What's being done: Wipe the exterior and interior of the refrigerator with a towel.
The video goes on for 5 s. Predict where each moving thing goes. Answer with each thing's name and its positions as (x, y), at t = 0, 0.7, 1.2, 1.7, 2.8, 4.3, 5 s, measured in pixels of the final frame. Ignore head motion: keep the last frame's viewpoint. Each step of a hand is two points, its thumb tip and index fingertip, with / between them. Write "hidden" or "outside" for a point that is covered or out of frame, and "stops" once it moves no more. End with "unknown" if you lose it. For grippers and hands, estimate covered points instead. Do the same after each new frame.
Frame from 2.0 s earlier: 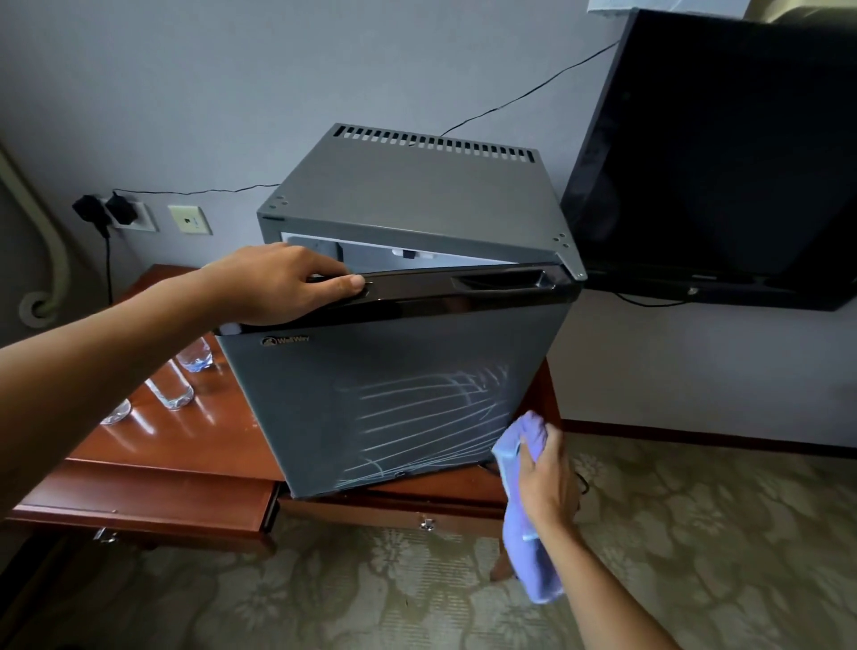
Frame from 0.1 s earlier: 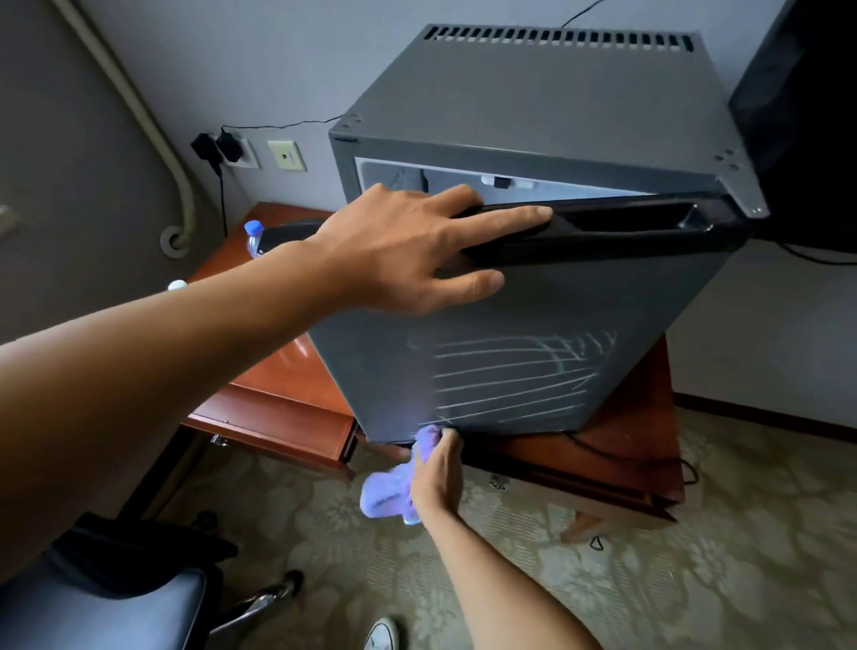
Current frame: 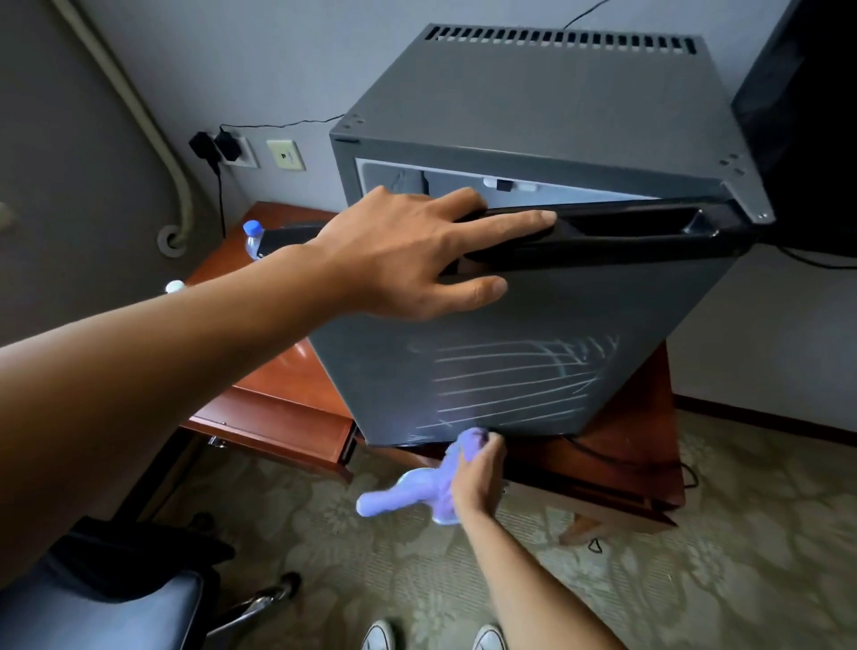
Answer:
purple towel: (428, 485) (334, 480) (544, 476) (392, 476) (375, 469) (529, 446) (397, 442)
gray mini fridge door: (491, 332) (480, 330) (481, 324) (475, 330) (467, 329) (465, 324) (477, 332)
left hand: (507, 274)/(555, 191) (499, 278)/(552, 190) (496, 271)/(558, 186) (496, 274)/(556, 188) (497, 272)/(559, 188) (495, 255)/(556, 183) (487, 265)/(558, 193)
right hand: (472, 443)/(477, 442) (336, 457)/(353, 443) (585, 444)/(592, 442) (427, 447)/(435, 446) (397, 445)/(407, 434) (579, 395)/(587, 395) (417, 415)/(418, 407)

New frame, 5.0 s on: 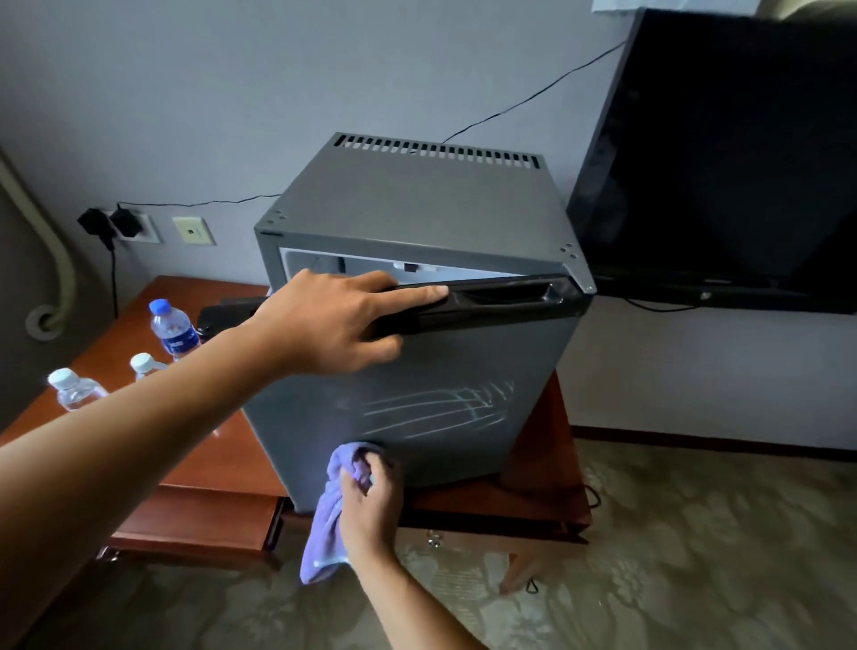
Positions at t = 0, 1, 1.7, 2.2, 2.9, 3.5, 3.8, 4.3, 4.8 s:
purple towel: (331, 509) (329, 504) (489, 414) (467, 477) (443, 478) (406, 498) (321, 436) (354, 458) (352, 517)
gray mini fridge door: (399, 391) (411, 403) (410, 407) (413, 403) (409, 405) (403, 400) (418, 397) (394, 390) (382, 392)
left hand: (402, 336)/(450, 279) (410, 350)/(455, 286) (411, 352)/(456, 288) (415, 354)/(456, 290) (423, 346)/(456, 289) (401, 303)/(431, 272) (375, 293)/(359, 310) (352, 298)/(370, 285) (346, 281)/(356, 289)
right hand: (349, 478)/(349, 470) (340, 481)/(339, 467) (520, 374)/(531, 360) (489, 433)/(500, 421) (459, 428)/(471, 420) (421, 451)/(428, 447) (322, 389)/(344, 372) (378, 427)/(383, 416) (353, 509)/(347, 504)

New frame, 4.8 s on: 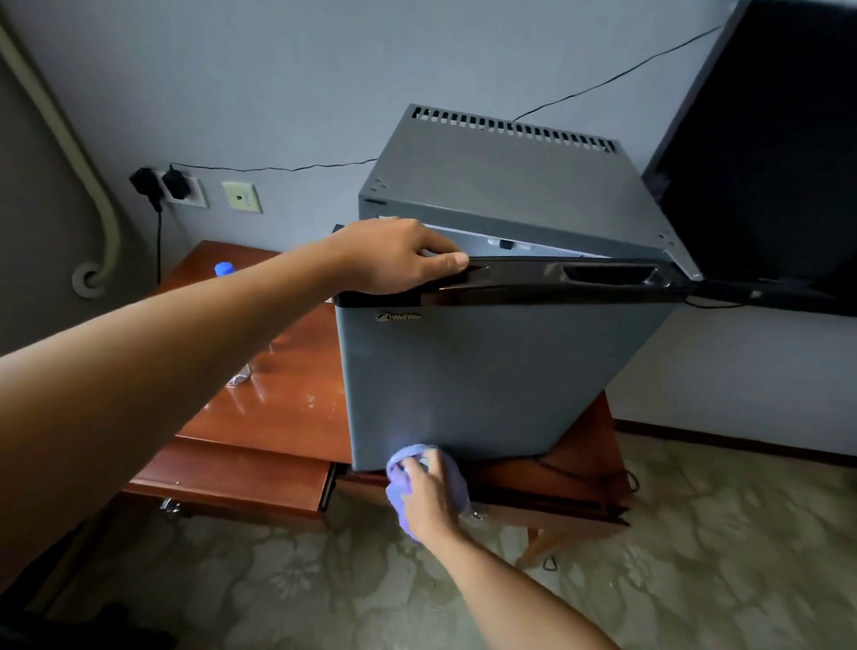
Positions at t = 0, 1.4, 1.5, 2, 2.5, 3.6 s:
purple towel: (415, 485) (537, 497) (580, 499) outside (785, 383) outside
gray mini fridge door: (489, 365) (454, 415) (456, 443) (650, 582) (756, 544) (750, 493)
left hand: (467, 253)/(464, 262) (469, 320)/(473, 305) (486, 365)/(494, 347) (713, 562)/(751, 487) (668, 306)/(708, 294) outside/(769, 375)
right hand: (416, 478)/(409, 473) (630, 491)/(606, 457) (645, 462)/(648, 434) (851, 399)/outside (777, 403)/(802, 361) outside

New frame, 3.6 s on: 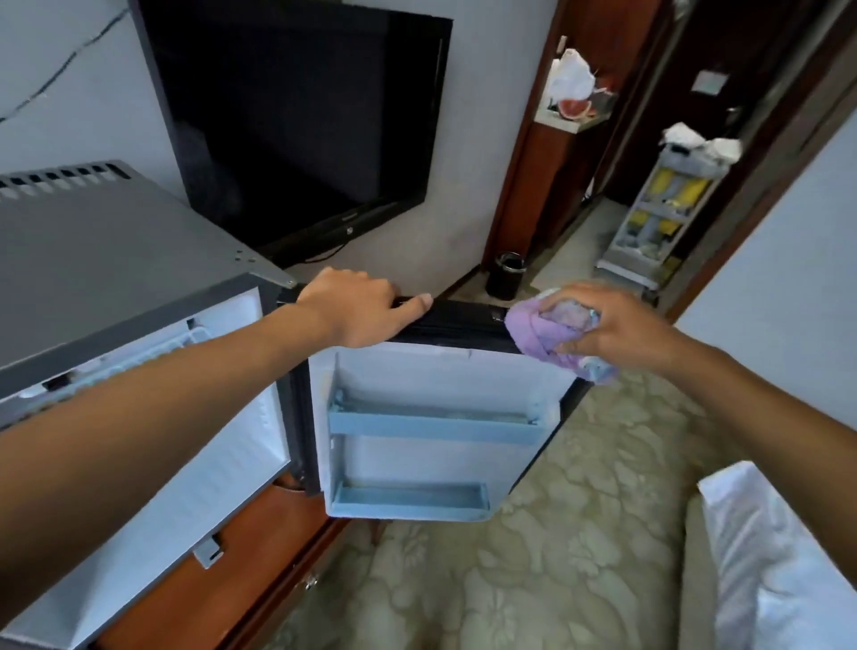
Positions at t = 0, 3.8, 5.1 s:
purple towel: (552, 332) (285, 378) (291, 479)
gray mini fridge door: (435, 409) (402, 372) (390, 372)
left hand: (432, 299)/(389, 319) (316, 356)/(300, 349) (323, 456)/(321, 467)
right hand: (554, 354)/(533, 310) (332, 272)/(371, 300) (347, 279)/(380, 313)

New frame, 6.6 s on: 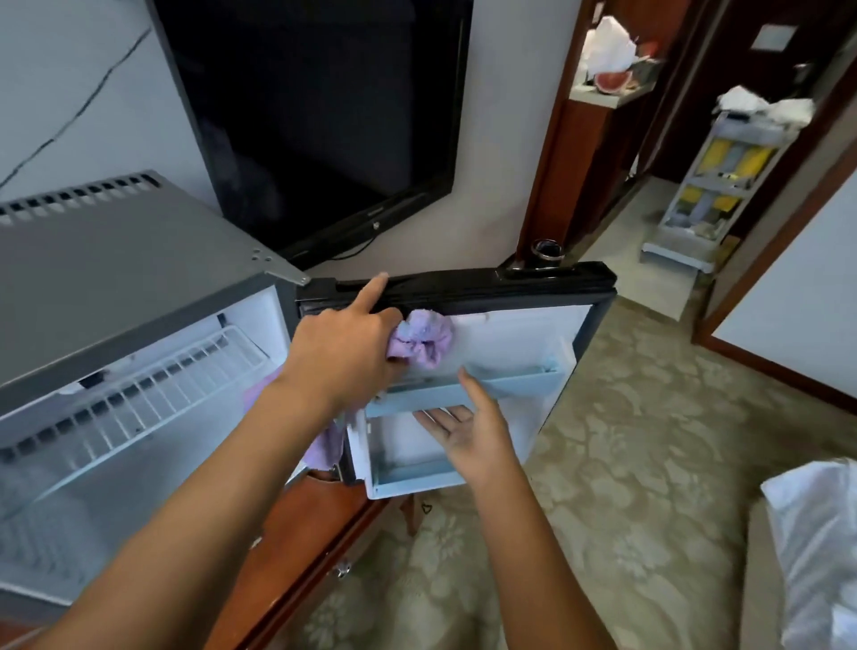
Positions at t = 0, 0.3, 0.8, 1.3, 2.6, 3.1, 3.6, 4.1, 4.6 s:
purple towel: (402, 348) (404, 350) (405, 352) (405, 352) (356, 345) (317, 420) (215, 583) outside outside
light blue shelf tray: (466, 391) (471, 396) (474, 391) (475, 394) (485, 367) (464, 465) (282, 572) (133, 602) (212, 551)
thin light blue shelf rail: hidden hidden hidden hidden hidden (497, 472) (352, 545) (206, 561) (174, 612)
left hand: (408, 353)/(389, 327) (409, 358)/(388, 329) (407, 357)/(392, 330) (406, 361)/(398, 333) (363, 333)/(372, 312) (334, 389)/(331, 394) (224, 507)/(240, 517) (149, 568)/(143, 578) (117, 605)/(107, 628)
right hand: (449, 374)/(447, 381) (444, 384)/(449, 387) (451, 377)/(453, 380) (395, 383)/(391, 383) (432, 386)/(430, 386) (462, 526)/(441, 521) (302, 624)/(289, 615) (153, 636)/(163, 629) (211, 636)/(215, 607)

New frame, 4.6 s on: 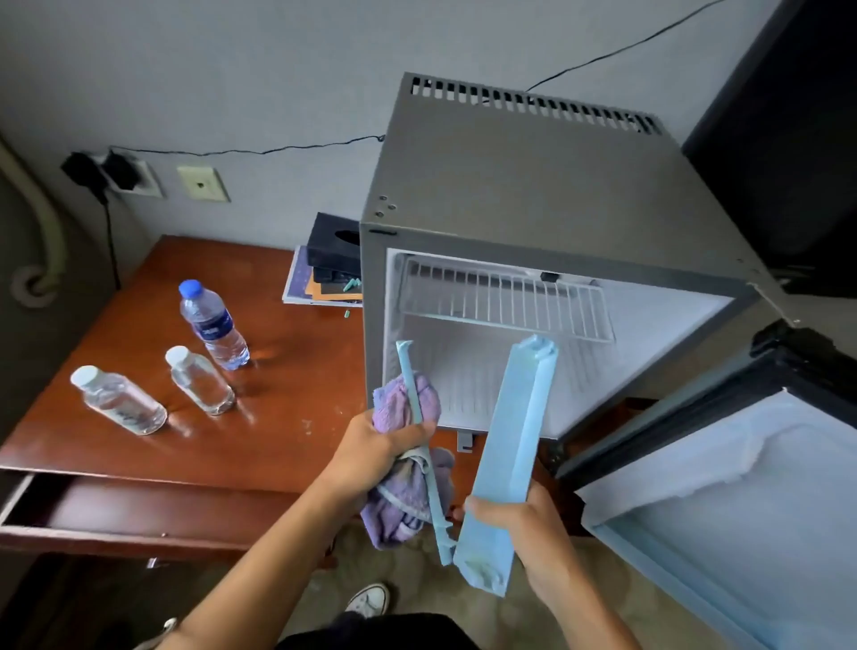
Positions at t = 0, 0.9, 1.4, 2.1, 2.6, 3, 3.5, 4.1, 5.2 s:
purple towel: (406, 462) (490, 236) (520, 145) (474, 191) (469, 186) (508, 368) outside (517, 638) (627, 447)
light blue shelf tray: (509, 462) (631, 221) (623, 24) (600, 131) (645, 152) (689, 216) (600, 514) (475, 521) (517, 479)
thin light blue shelf rail: (424, 453) (535, 234) (539, 133) (591, 172) stops
left hand: (432, 429)/(419, 437) (532, 210)/(515, 210) (541, 14)/(543, 47) (438, 83)/(442, 120) (435, 112)/(435, 114) (508, 228)/(565, 265) (575, 507)/(616, 544) (515, 544)/(542, 534) (502, 515)/(550, 453)
right hand: (466, 515)/(471, 494) (540, 309)/(543, 277) (557, 141)/(562, 107) (587, 187)/(615, 163) (639, 159)/(672, 167) (685, 241)/(688, 239) (605, 515)/(655, 546) (487, 640)/(536, 495) (733, 431)/(749, 420)

